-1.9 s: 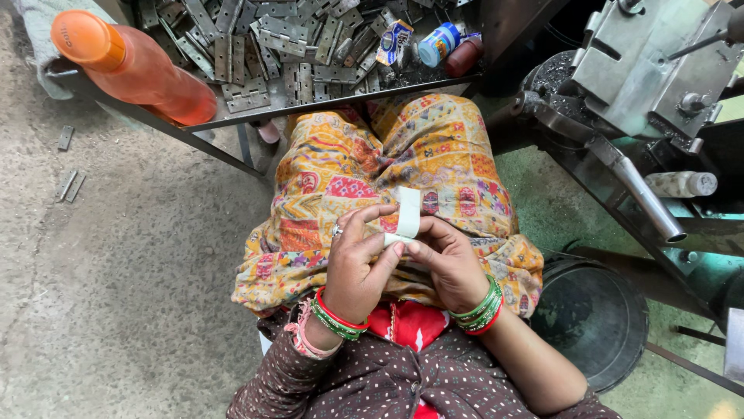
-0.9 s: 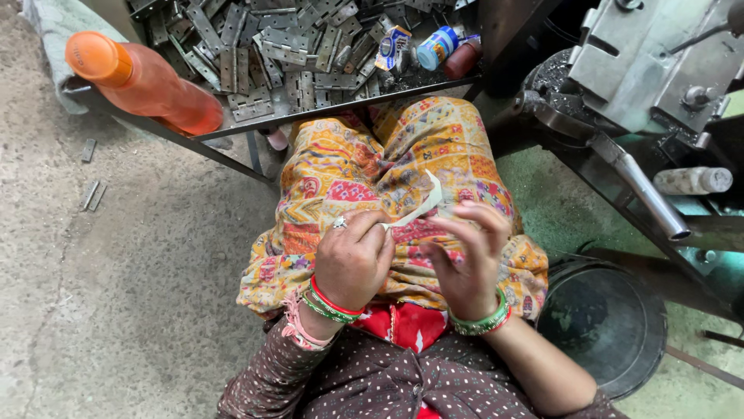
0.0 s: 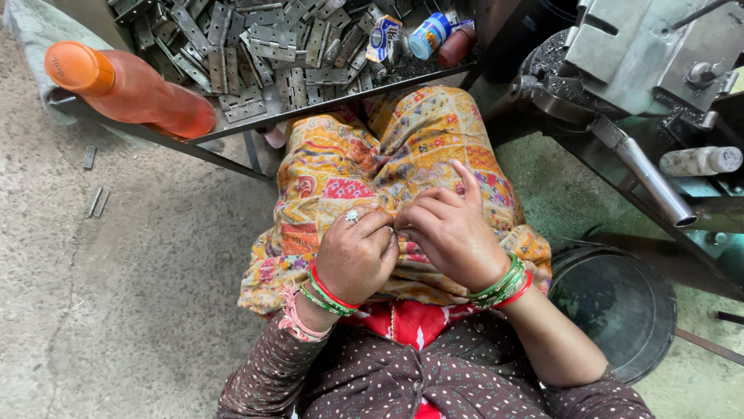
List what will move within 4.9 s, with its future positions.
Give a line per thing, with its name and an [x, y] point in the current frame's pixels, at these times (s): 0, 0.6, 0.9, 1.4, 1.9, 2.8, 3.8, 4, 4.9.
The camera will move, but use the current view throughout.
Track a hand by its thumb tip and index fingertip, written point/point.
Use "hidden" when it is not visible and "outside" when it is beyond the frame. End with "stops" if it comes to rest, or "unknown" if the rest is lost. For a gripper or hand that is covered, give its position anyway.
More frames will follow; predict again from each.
white tape finger cap: [392, 224] [397, 217] [403, 201] [383, 176] [400, 202] [392, 219] [424, 209] [436, 210] [418, 225]
left hand: [394, 239]/[392, 235] [402, 222]/[401, 223] [401, 198]/[404, 196] [382, 178]/[389, 172] [404, 210]/[405, 191] [383, 232]/[420, 214] [383, 258]/[414, 198] [405, 272]/[425, 220] [404, 277]/[426, 214]
right hand: [406, 234]/[402, 225] [418, 216]/[411, 212] [417, 225]/[414, 220] [484, 135]/[483, 139] [460, 185]/[457, 159] [413, 245]/[405, 210] [420, 221]/[416, 192] [428, 226]/[427, 207] [437, 214]/[417, 192]

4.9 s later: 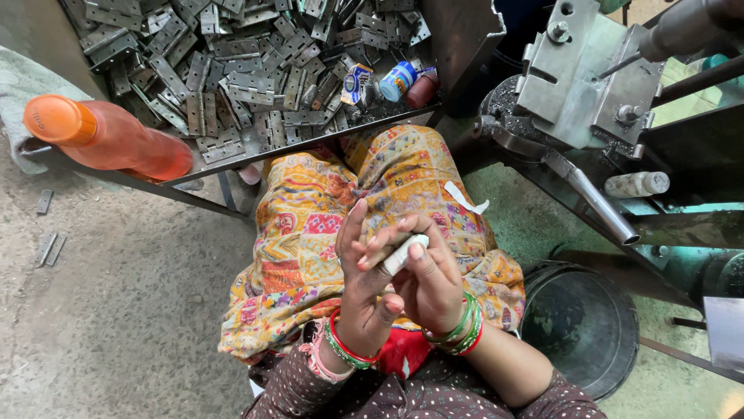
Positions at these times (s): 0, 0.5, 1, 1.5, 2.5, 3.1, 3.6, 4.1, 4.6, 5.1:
white tape finger cap: [405, 254] [406, 248] [398, 254] [409, 241] [462, 149] [434, 163] outside outside [534, 8] [532, 12]
left hand: [395, 305]/[411, 244] [404, 311]/[410, 236] [355, 286]/[390, 233] [347, 263]/[388, 208] [387, 254]/[400, 216] [340, 215]/[361, 197] [356, 199]/[370, 201] stops
right hand: [421, 244]/[402, 223] [442, 246]/[396, 207] [441, 217]/[392, 229] [421, 219]/[404, 226] [497, 130]/[470, 135] [462, 151]/[445, 137] [522, 2]/outside outside [552, 7]/[541, 5] [531, 14]/[540, 16]

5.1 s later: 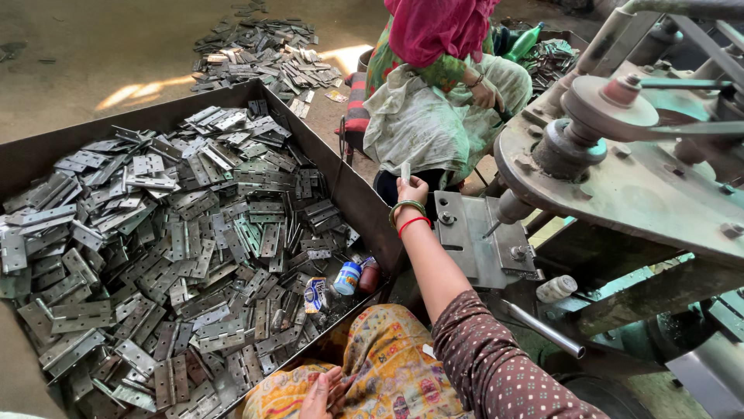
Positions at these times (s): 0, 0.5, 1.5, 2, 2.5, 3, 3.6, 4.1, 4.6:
right hand: [405, 174]/[412, 173] [407, 176]/[411, 177] [410, 173]/[412, 176] [409, 174]/[411, 175] [413, 175]/[415, 175] [405, 171]/[403, 173] [380, 178]/[383, 179] stops

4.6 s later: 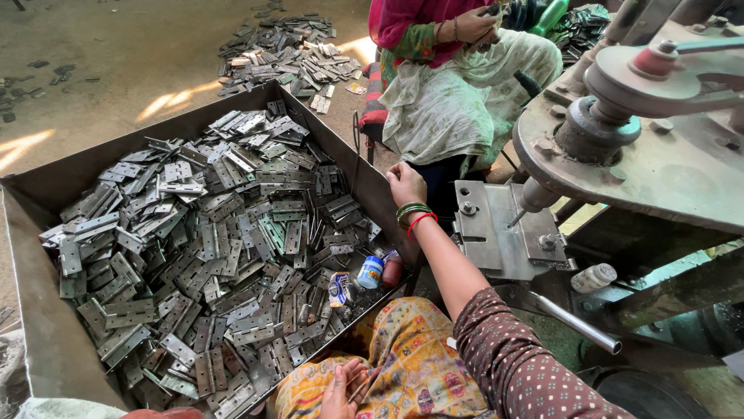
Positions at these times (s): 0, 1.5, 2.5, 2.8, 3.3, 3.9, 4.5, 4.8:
left hand: [336, 365]/[356, 360] [334, 369]/[351, 360] [323, 372]/[342, 360] [322, 372]/[341, 360] [321, 372]/[341, 359] [323, 370]/[341, 358] [326, 373]/[339, 360] [329, 366]/[342, 351]

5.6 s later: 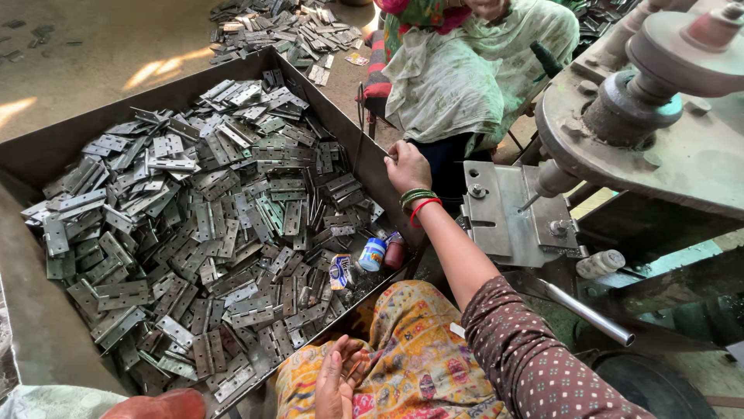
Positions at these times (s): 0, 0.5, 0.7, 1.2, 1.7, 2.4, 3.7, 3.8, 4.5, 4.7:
blue and white wrapper: [341, 271] [341, 271] [341, 271] [341, 271] [341, 271] [341, 271] [343, 339] [346, 346] [355, 366] [352, 372]
left hand: [334, 353]/[344, 339] [336, 353]/[344, 339] [336, 352]/[344, 339] [336, 352]/[344, 339] [336, 354]/[343, 341] [328, 344]/[338, 330] [330, 346]/[332, 330] [332, 351]/[328, 333] [336, 360]/[328, 343] [336, 363]/[329, 349]

